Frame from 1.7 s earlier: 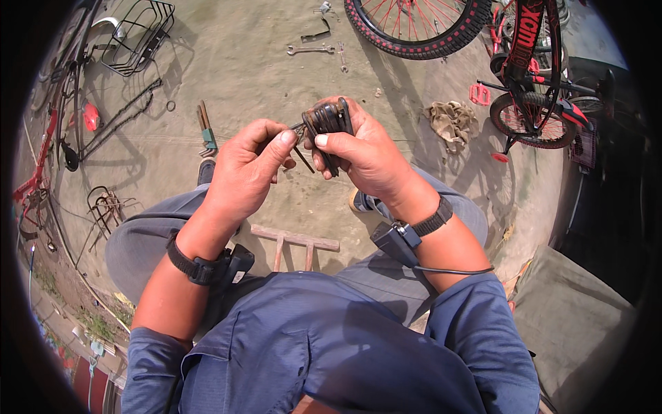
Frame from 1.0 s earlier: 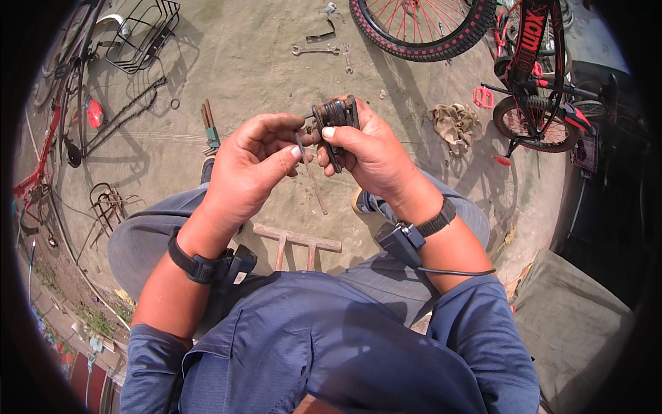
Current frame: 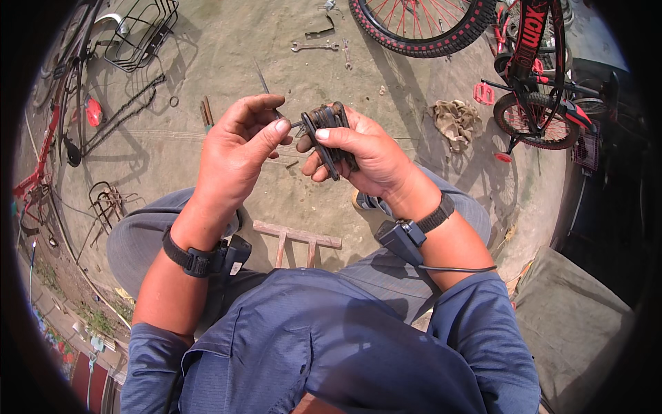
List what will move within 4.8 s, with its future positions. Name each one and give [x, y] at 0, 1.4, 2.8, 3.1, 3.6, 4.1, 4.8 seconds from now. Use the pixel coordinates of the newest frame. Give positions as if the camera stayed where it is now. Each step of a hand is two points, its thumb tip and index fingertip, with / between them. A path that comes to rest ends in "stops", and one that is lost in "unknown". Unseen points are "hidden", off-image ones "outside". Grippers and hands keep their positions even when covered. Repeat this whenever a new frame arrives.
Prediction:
L-shaped hex key: [269, 95] [299, 200] [288, 202] [280, 183] [274, 142] [261, 128] [246, 98]
long rusty bolt: hidden [305, 153] [309, 139] [292, 123] [271, 99] [265, 102] [255, 102]
black metal linkage bracket: [328, 124] [326, 138] [344, 124] [363, 105] [346, 111] [321, 113] [323, 122]
left hand: [286, 122]/[278, 101] [297, 150]/[303, 154] [286, 151]/[292, 156] [268, 135]/[274, 140] [257, 111]/[261, 112] [255, 108]/[252, 111] [298, 132]/[297, 130]
right hand: [322, 130]/[312, 124] [311, 157]/[310, 133] [327, 143]/[327, 116] [348, 118]/[345, 99] [335, 103]/[334, 105] [311, 113]/[312, 114] [315, 127]/[317, 126]

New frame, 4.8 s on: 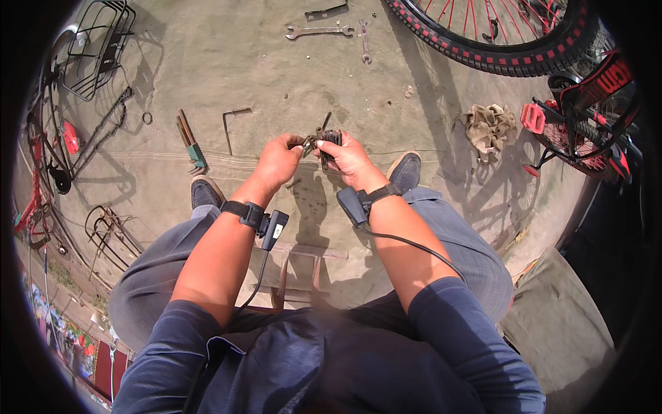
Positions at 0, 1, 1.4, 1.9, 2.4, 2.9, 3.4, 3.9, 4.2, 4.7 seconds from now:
black metal linkage bracket: [329, 142] [263, 84] [262, 83] [268, 76] stops
pair of dark metal link plates: hidden hidden [244, 95] [238, 99] [245, 103] [260, 134] hidden hidden hidden hidden
blue-grey oval metal link plate: hidden hidden hidden [286, 68] [300, 95] [306, 114] [294, 117] [285, 119] stops
left hand: [299, 147]/[299, 141] [257, 93]/[257, 84] [239, 91]/[240, 85] [234, 95]/[235, 90] [240, 98]/[242, 92] [256, 132]/[254, 120] [286, 115]/[286, 105] [276, 108]/[279, 105] [281, 108]/[281, 100] [286, 113]/[284, 98]
right hand: [320, 141]/[322, 138] [258, 87]/[259, 84] [262, 84]/[262, 81] [282, 76]/[282, 77] [302, 94]/[297, 91] [307, 115]/[302, 108] [299, 123]/[296, 112] [299, 119]/[290, 122] [295, 124]/[287, 121] [295, 125]/[289, 121]

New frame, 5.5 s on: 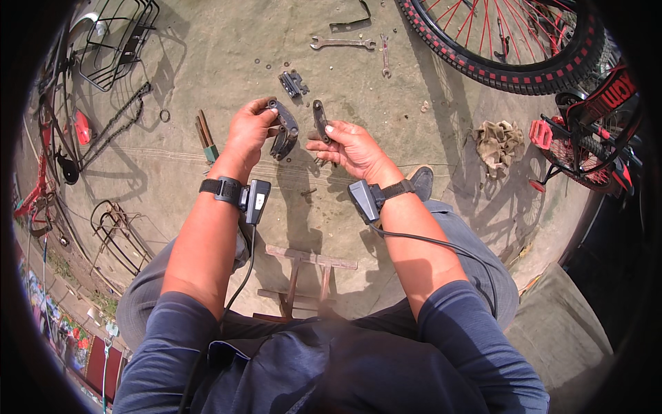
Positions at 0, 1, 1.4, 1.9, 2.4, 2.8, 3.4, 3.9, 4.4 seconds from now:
dark oval metal link plate: [283, 116] [280, 109] [292, 113] [288, 112] [276, 111] [288, 112] [303, 119] [282, 110] [297, 148]
blue-grey oval metal link plate: [322, 121] [354, 112] [368, 118] stops
dirty beige rag: [499, 145] [499, 145] [499, 145] [499, 145] [499, 145] [499, 145] [506, 141] [531, 181] [554, 250]
left hand: [275, 109]/[276, 101] [267, 100]/[270, 97] [279, 104]/[281, 100] [275, 103]/[276, 103] [264, 100]/[267, 101] [274, 99]/[277, 102] [293, 104]/[294, 107] [281, 84]/[282, 87] [318, 158]/[310, 105]
right hand: [327, 127]/[318, 126] [359, 119]/[355, 116] [373, 123]/[371, 119] [377, 124]/[377, 119] [393, 106]/[394, 100] [465, 155]/[463, 139] [482, 140]/[482, 140] [567, 204]/[566, 192] [620, 292]/[620, 273]

